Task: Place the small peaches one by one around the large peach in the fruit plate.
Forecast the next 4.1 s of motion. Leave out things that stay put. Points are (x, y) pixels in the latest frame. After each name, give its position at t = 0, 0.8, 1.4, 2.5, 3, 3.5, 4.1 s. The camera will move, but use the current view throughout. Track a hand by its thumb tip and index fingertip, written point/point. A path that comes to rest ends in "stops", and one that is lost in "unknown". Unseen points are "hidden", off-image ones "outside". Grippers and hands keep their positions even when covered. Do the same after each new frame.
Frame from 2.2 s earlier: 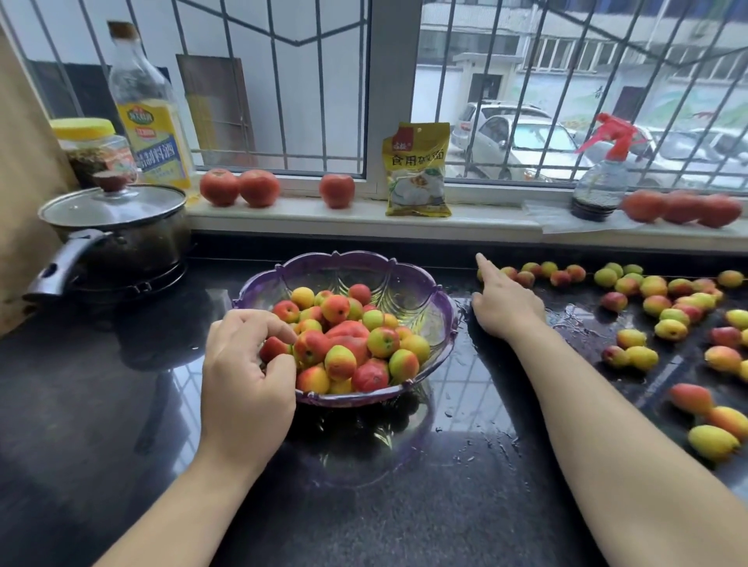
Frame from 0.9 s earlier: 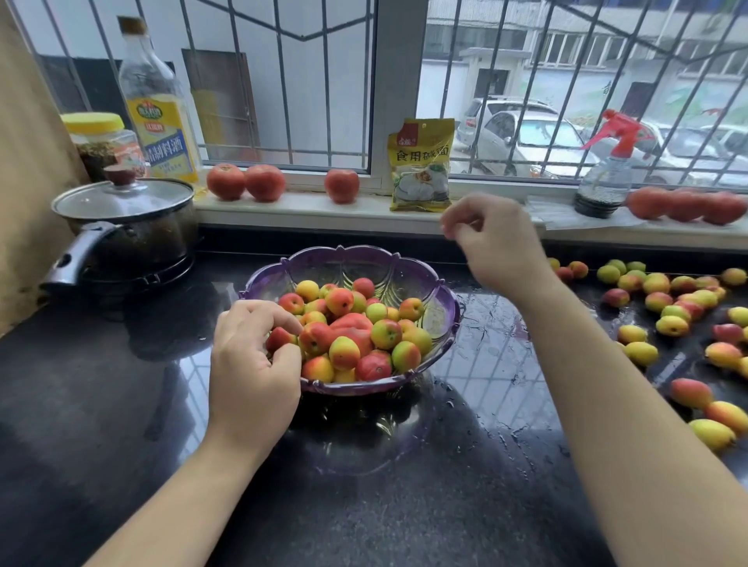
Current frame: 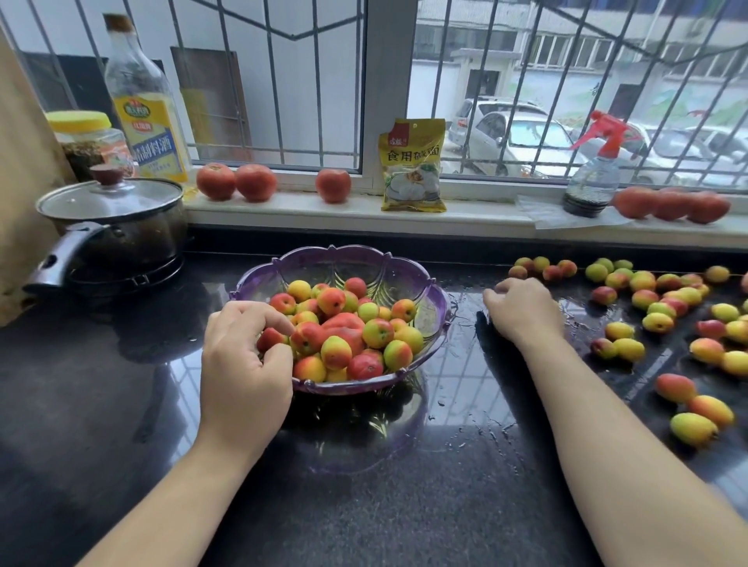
small red-orange peach with a dark dimple: (518, 272) (388, 308) stops
small blemished red-yellow peach: (516, 274) (516, 274) hidden (419, 313) (545, 383) stops
right hand: (492, 292)/(497, 293) (382, 265)/(379, 270) (491, 293)/(505, 265) (415, 305)/(410, 291) (513, 293)/(507, 280) (503, 279)/(506, 256) (513, 287)/(526, 265)

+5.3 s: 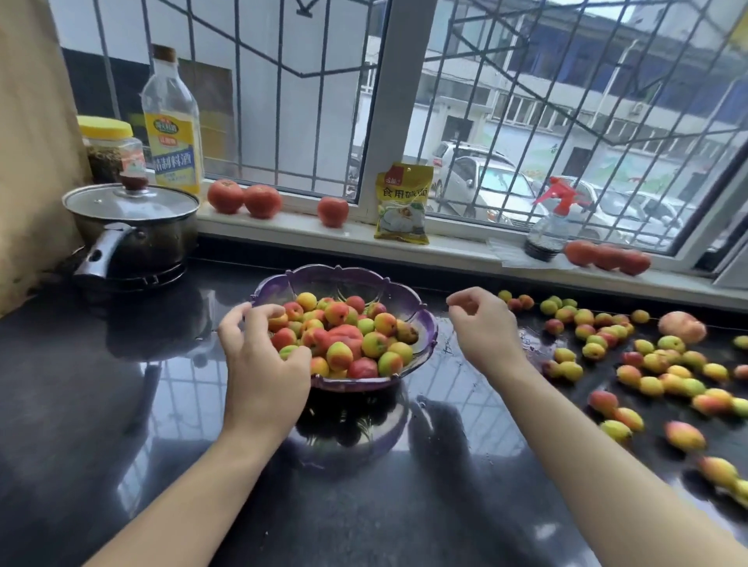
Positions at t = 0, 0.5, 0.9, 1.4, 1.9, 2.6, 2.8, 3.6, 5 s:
small yellow-green peach: (615, 431) (615, 431) (615, 431) (615, 431) (615, 431) (588, 387) (579, 373) (504, 355) (504, 355)
left hand: (292, 347)/(287, 311) (367, 352)/(372, 317) (364, 352)/(372, 325) (368, 352)/(375, 324) (383, 351)/(383, 325) (378, 356)/(378, 329) (378, 352)/(380, 328) (382, 358)/(382, 329) (382, 357)/(377, 327)
right hand: (458, 307)/(447, 303) (537, 345)/(528, 333) (551, 371)/(546, 352) (524, 318)/(529, 311) (534, 326)/(524, 318) (608, 427)/(613, 418) (582, 365)/(579, 359) (605, 361)/(589, 350) (595, 362)/(582, 356)

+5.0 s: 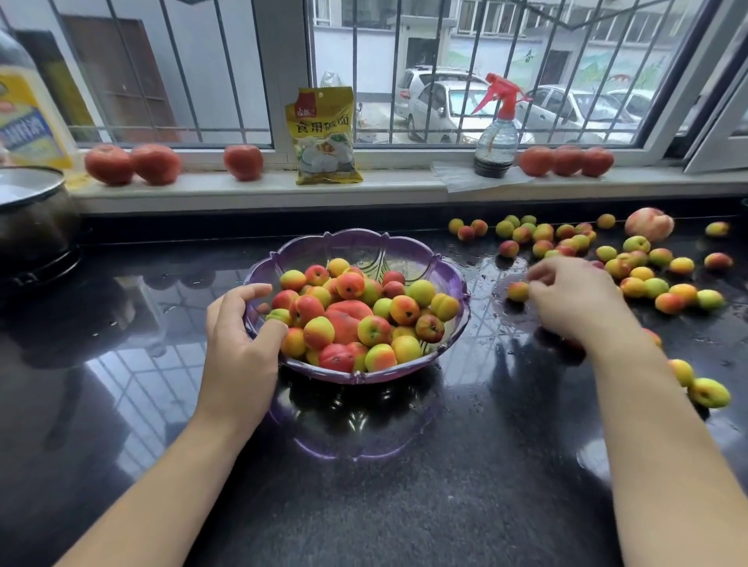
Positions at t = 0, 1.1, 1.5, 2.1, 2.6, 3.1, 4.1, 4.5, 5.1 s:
small yellow blushed peach: (518, 291) (518, 291) (478, 294) (425, 298) (385, 301) (370, 337) stops
small red peach: (558, 322) (558, 322) (558, 322) (558, 322) (558, 322) (558, 322) (403, 264) (371, 294) hidden
left hand: (277, 321)/(274, 287) (277, 322)/(277, 289) (278, 323)/(274, 288) (281, 323)/(280, 289) (287, 323)/(285, 296) (295, 327)/(296, 287) (294, 330)/(299, 290) (297, 327)/(298, 289) (338, 353)/(344, 339)
right hand: (537, 280)/(526, 275) (392, 313)/(391, 294) (486, 246)/(475, 246) (514, 300)/(504, 297) (380, 313)/(379, 291) (436, 260)/(424, 256) (398, 272)/(402, 254) (362, 293)/(362, 275) (554, 338)/(549, 314)

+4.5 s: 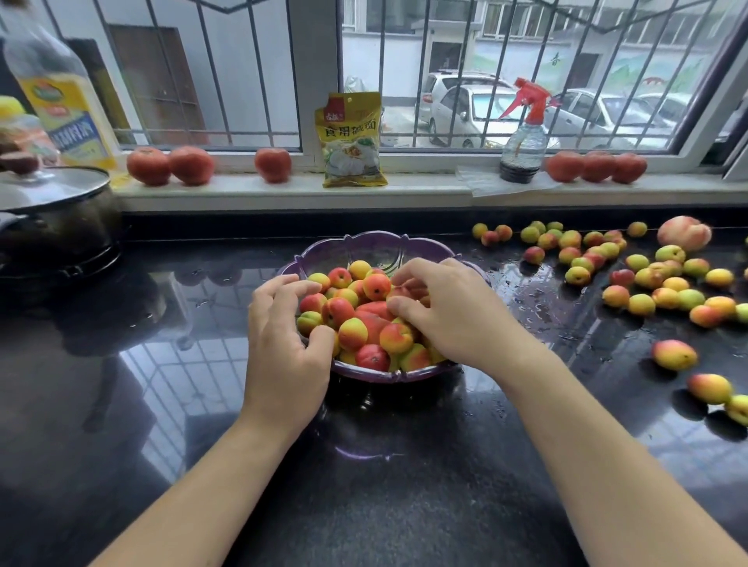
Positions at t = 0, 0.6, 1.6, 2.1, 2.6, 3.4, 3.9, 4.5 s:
small red and yellow peach: (674, 354) (674, 354) (674, 354) (674, 354) (674, 354) (674, 354) (674, 354) (580, 322)
small yellow and red peach: (709, 388) (709, 388) (425, 257) (411, 285) stops
small yellow-green peach: (739, 409) (739, 409) (739, 409) (739, 409) (600, 369) (389, 307) (404, 303) (404, 303)
left hand: (324, 325)/(326, 289) (366, 352)/(370, 339) (350, 347)/(350, 365) (372, 355)/(369, 364) (406, 387)/(405, 361) (321, 327)/(331, 329) (377, 362)/(377, 363) (381, 364)/(379, 363)
right hand: (388, 294)/(388, 276) (581, 347)/(577, 322) (412, 258)/(410, 246) (539, 302)/(516, 287) (730, 415)/(726, 385) (383, 298)/(378, 302) (492, 318)/(476, 313) (633, 360)/(620, 340)

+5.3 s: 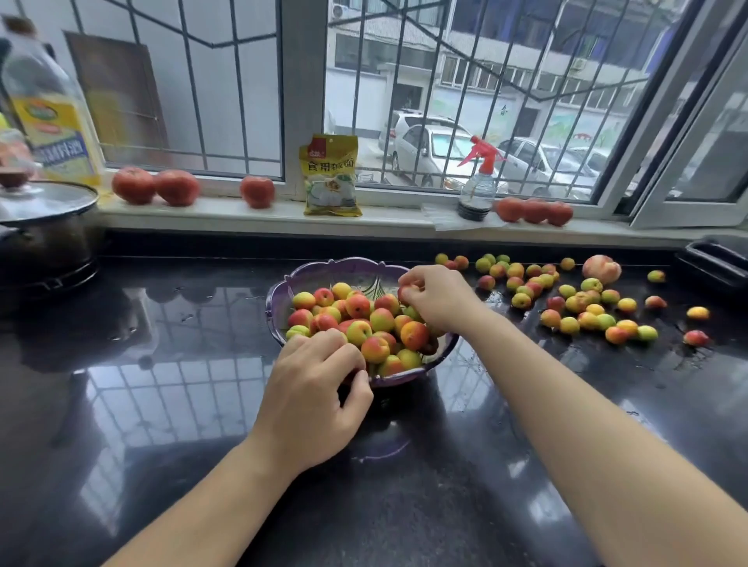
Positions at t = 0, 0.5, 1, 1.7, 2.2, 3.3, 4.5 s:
small red and yellow peach: (409, 295) (432, 323) stops
small yellow peach with a dark dimple: (521, 300) (521, 300) (507, 300) (489, 300) (407, 309) stops
left hand: (364, 365)/(358, 377) (305, 346)/(311, 348) (270, 318)/(284, 320) (269, 319)/(283, 319) (282, 316)/(290, 315) (311, 329)/(315, 311) (293, 326)/(308, 307)
right hand: (406, 285)/(399, 281) (448, 301)/(437, 294) (495, 300)/(502, 288) (495, 306)/(497, 294) (412, 295)/(406, 287) (480, 284)/(489, 271) (455, 276)/(455, 263)

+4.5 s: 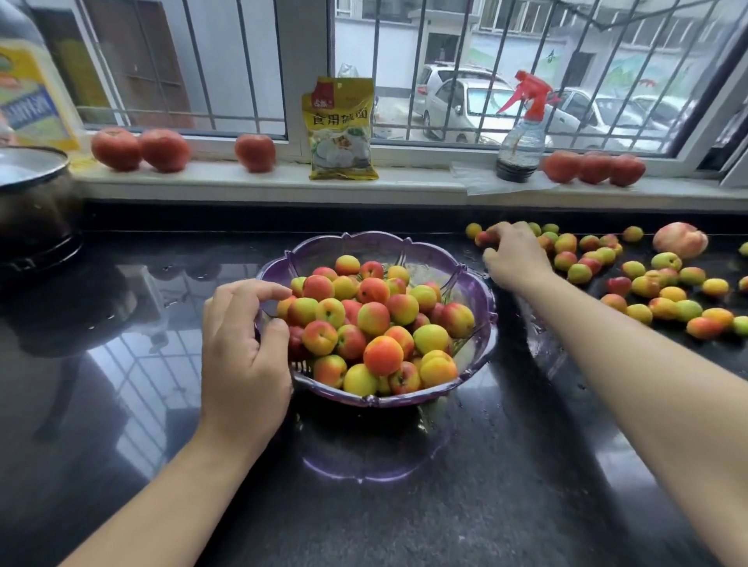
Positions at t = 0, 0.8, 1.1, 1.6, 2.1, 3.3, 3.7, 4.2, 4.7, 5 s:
small red peach: (484, 238) (454, 215) (416, 273) stops
right hand: (489, 251)/(489, 235) (451, 207)/(451, 205) (405, 264)/(399, 262) (503, 260)/(496, 252) (469, 230)/(481, 220) (494, 253)/(485, 251) (473, 239)/(489, 224) (496, 266)/(500, 259) (446, 258)/(436, 252) (498, 275)/(487, 277)

